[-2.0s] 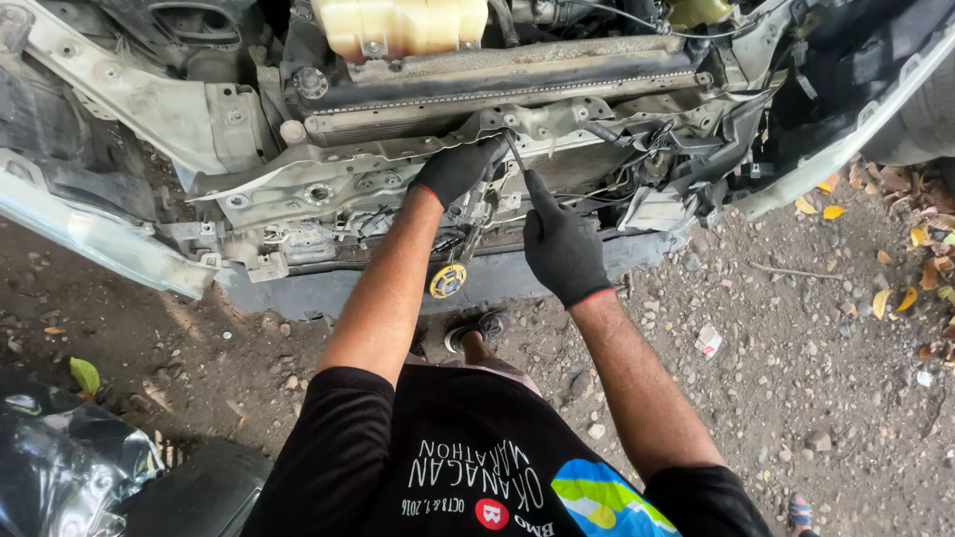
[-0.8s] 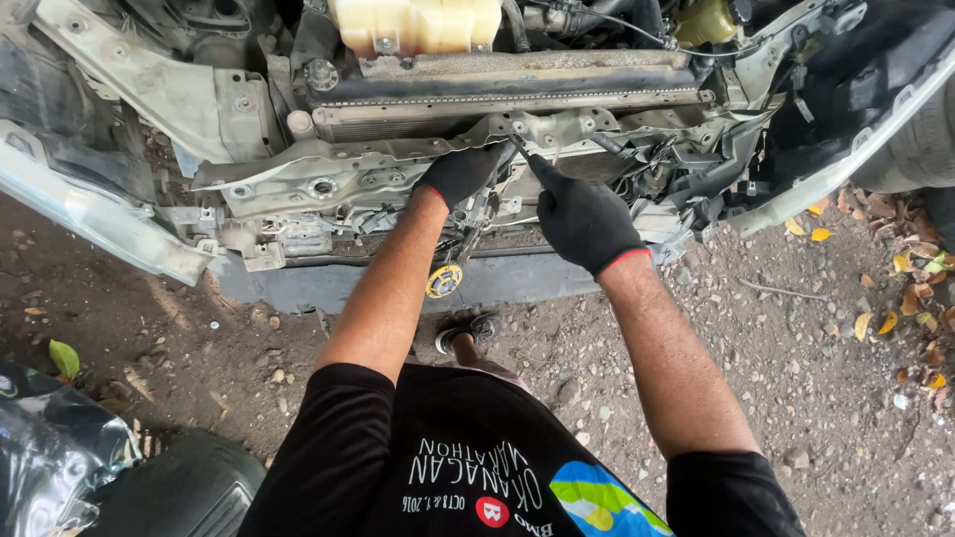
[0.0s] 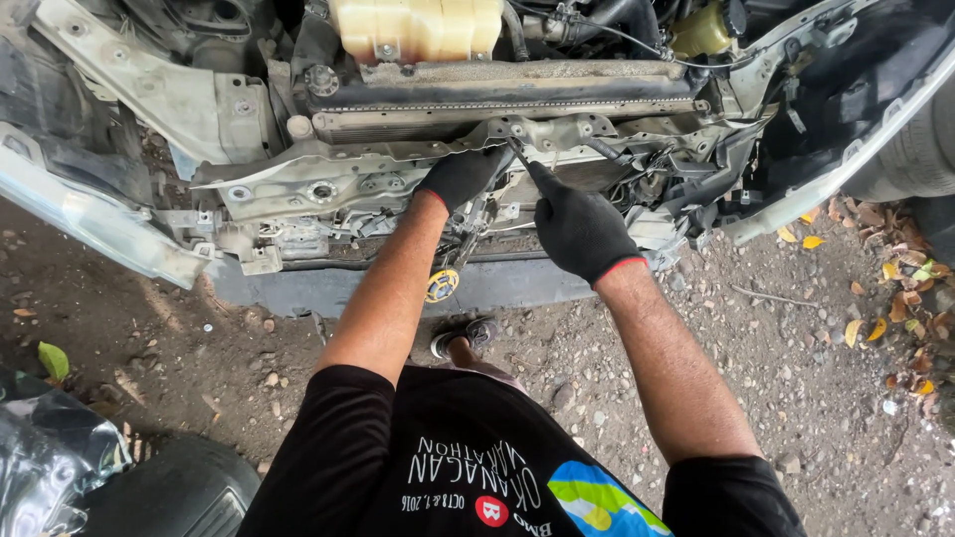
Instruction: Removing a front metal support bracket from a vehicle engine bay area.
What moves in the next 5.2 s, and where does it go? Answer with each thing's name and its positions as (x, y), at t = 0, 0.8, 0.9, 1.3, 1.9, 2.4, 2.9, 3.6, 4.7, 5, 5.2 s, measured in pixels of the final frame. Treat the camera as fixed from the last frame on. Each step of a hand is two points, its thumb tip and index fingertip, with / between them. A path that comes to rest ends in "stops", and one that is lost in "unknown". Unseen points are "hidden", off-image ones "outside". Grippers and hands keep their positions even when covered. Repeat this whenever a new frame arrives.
black-handled screwdriver: (531, 167) (525, 152) (526, 153) (533, 199) (533, 195) (527, 193) (530, 170) (589, 226) (633, 196) stops
long gray metal support bracket: (430, 172) (416, 165) (416, 162) (425, 151) (432, 159) (432, 157) (424, 143) (441, 170) (494, 185) (503, 176) (482, 173)
left hand: (491, 164)/(503, 149) (474, 140)/(469, 148) (475, 138)/(473, 150) (463, 143)/(465, 130) (487, 138)/(475, 131) (495, 151)/(472, 146) (496, 159)/(472, 168) (505, 154)/(483, 146) (553, 180)/(526, 155) (563, 173)/(545, 156) (528, 157)/(524, 150)
right hand: (540, 204)/(530, 160) (539, 182)/(519, 147) (538, 183)/(518, 151) (539, 248)/(541, 203) (532, 235)/(537, 195) (527, 233)/(533, 190) (543, 190)/(524, 168) (591, 252)/(597, 227) (640, 217)/(634, 195) stops

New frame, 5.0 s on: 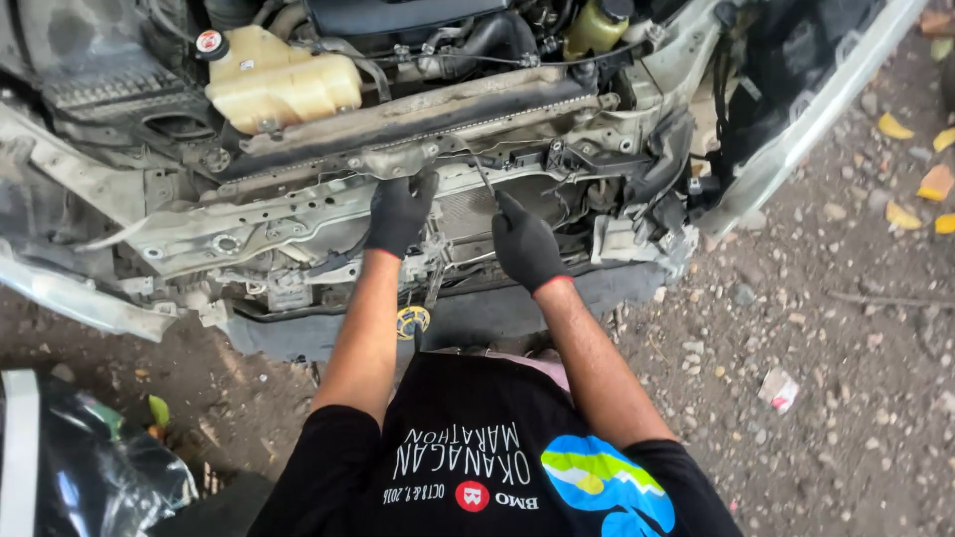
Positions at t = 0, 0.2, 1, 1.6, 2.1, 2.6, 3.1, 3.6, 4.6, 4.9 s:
black-handled screwdriver: (495, 195) (492, 194) (477, 204) (465, 191) (452, 191) (452, 200) (453, 206) (451, 202) (464, 178) (459, 174)
long gray metal support bracket: (376, 200) (371, 201) (362, 203) (361, 203) (362, 199) (363, 211) (361, 211) (361, 207) stops
left hand: (438, 186)/(421, 175) (415, 179)/(413, 173) (417, 172)/(411, 176) (418, 173)/(413, 178) (428, 177)/(424, 177) (427, 184)/(423, 192) (435, 171)/(436, 180) (440, 172)/(429, 191) (446, 184)/(441, 173) (447, 174)/(442, 169)
right hand: (498, 215)/(497, 194) (496, 212)/(497, 190) (483, 231)/(483, 201) (471, 216)/(471, 191) (457, 227)/(463, 187) (458, 226)/(456, 200) (452, 226)/(444, 208) (444, 219)/(446, 190) (471, 212)/(467, 172) (471, 209)/(463, 169)

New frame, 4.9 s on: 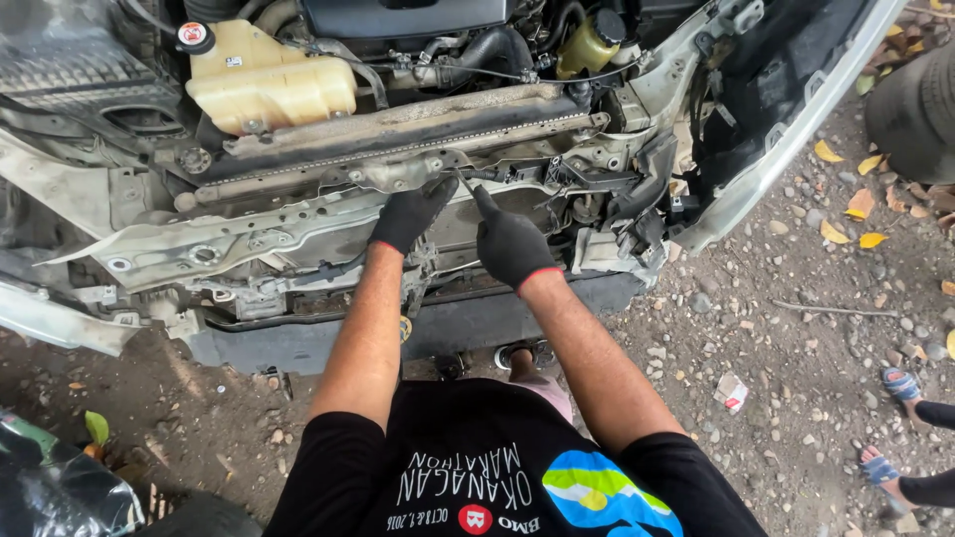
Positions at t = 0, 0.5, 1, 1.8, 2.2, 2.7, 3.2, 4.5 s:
black-handled screwdriver: (473, 191) (485, 192) (493, 186) (497, 186) (493, 193) (483, 198) (490, 190) (493, 190)
left hand: (455, 188)/(446, 182) (445, 199)/(440, 198) (443, 196)/(445, 183) (430, 183)/(422, 206) (438, 183)/(428, 207) (441, 178)/(435, 205) stops
right hand: (485, 227)/(477, 186) (502, 222)/(481, 182) (502, 219)/(484, 182) (510, 216)/(494, 186) (507, 224)/(494, 191) (493, 234)/(487, 193) (499, 219)/(492, 185) (505, 221)/(495, 186)

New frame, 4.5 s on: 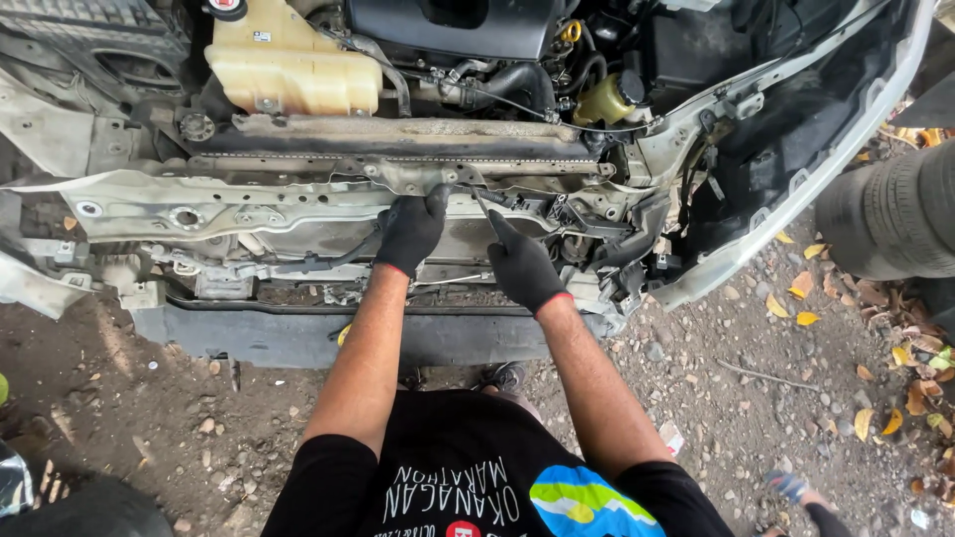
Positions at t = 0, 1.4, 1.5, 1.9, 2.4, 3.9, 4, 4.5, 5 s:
black-handled screwdriver: (488, 215) (497, 200) (496, 197) (499, 201) (490, 217) (488, 238) (489, 240) (477, 228) (479, 220)
left hand: (443, 190)/(430, 214) (441, 186)/(435, 192) (458, 196)/(436, 208) (456, 197)/(437, 205) (464, 195)/(439, 203) (460, 204)/(443, 210) (459, 209)/(447, 207) (447, 206)/(449, 201) (458, 209)/(453, 209)
right hand: (494, 247)/(490, 211) (508, 234)/(489, 197) (511, 228)/(489, 191) (510, 229)/(504, 230) (493, 246)/(485, 214) (491, 262)/(487, 238) (494, 258)/(481, 241) (479, 239)/(462, 231) (477, 238)/(470, 232)

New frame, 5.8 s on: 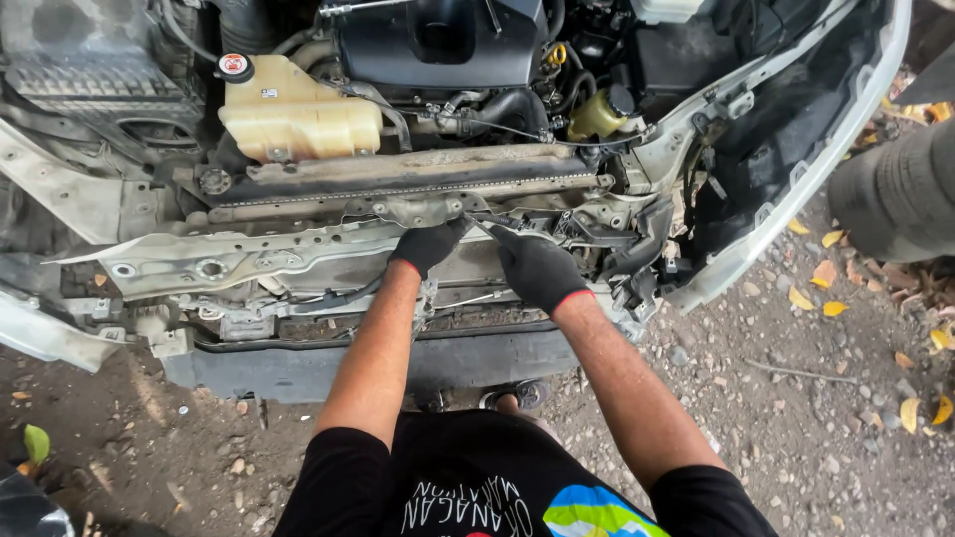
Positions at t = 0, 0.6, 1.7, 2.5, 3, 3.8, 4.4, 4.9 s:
black-handled screwdriver: (489, 231) (500, 228) (510, 227) (502, 230) (500, 223) (498, 211) (521, 245) (499, 249)
long gray metal support bracket: (369, 245) (363, 243) (353, 263) (359, 273) (357, 275) (365, 259) (378, 240) (382, 244)
left hand: (470, 222)/(463, 226) (467, 224)/(469, 223) (461, 240)/(436, 235) (471, 233)/(448, 241) (489, 243)/(463, 234) (477, 215)/(473, 241) (481, 223)/(471, 220) (478, 225)/(474, 223)
right hand: (502, 249)/(491, 226) (511, 250)/(499, 221) (515, 238)/(487, 226) (516, 240)/(492, 224) (519, 225)/(496, 219) (513, 206)/(504, 208) (525, 264)/(512, 228) (501, 266)/(494, 236)

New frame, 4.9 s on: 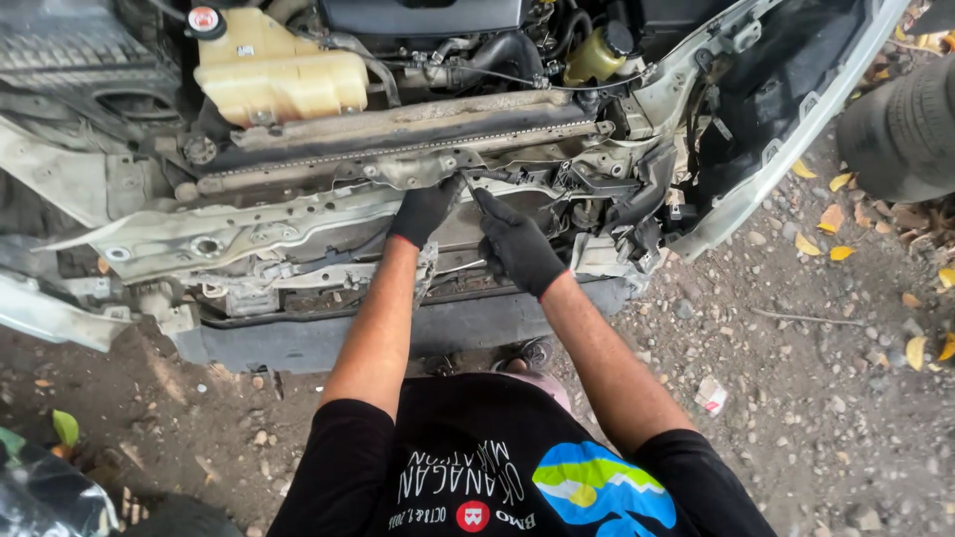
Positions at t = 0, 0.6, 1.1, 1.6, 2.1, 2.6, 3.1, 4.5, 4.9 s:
black-handled screwdriver: (480, 203) (470, 197) (471, 196) (481, 196) (474, 190) (475, 187) (487, 180) stops
left hand: (463, 183)/(459, 182) (453, 175)/(459, 192) (454, 180)/(451, 190) (459, 192)/(446, 210) (450, 171)/(453, 194) (453, 171)/(444, 202) (445, 160)/(461, 170) (464, 162)/(477, 176) (469, 171)/(470, 174)
right hand: (483, 221)/(474, 190) (470, 207)/(463, 182) (472, 213)/(464, 186) (482, 216)/(473, 183) (476, 206)/(467, 181) (478, 204)/(467, 172) (490, 211)/(487, 181) (489, 204)/(480, 170) (492, 211)/(483, 177)

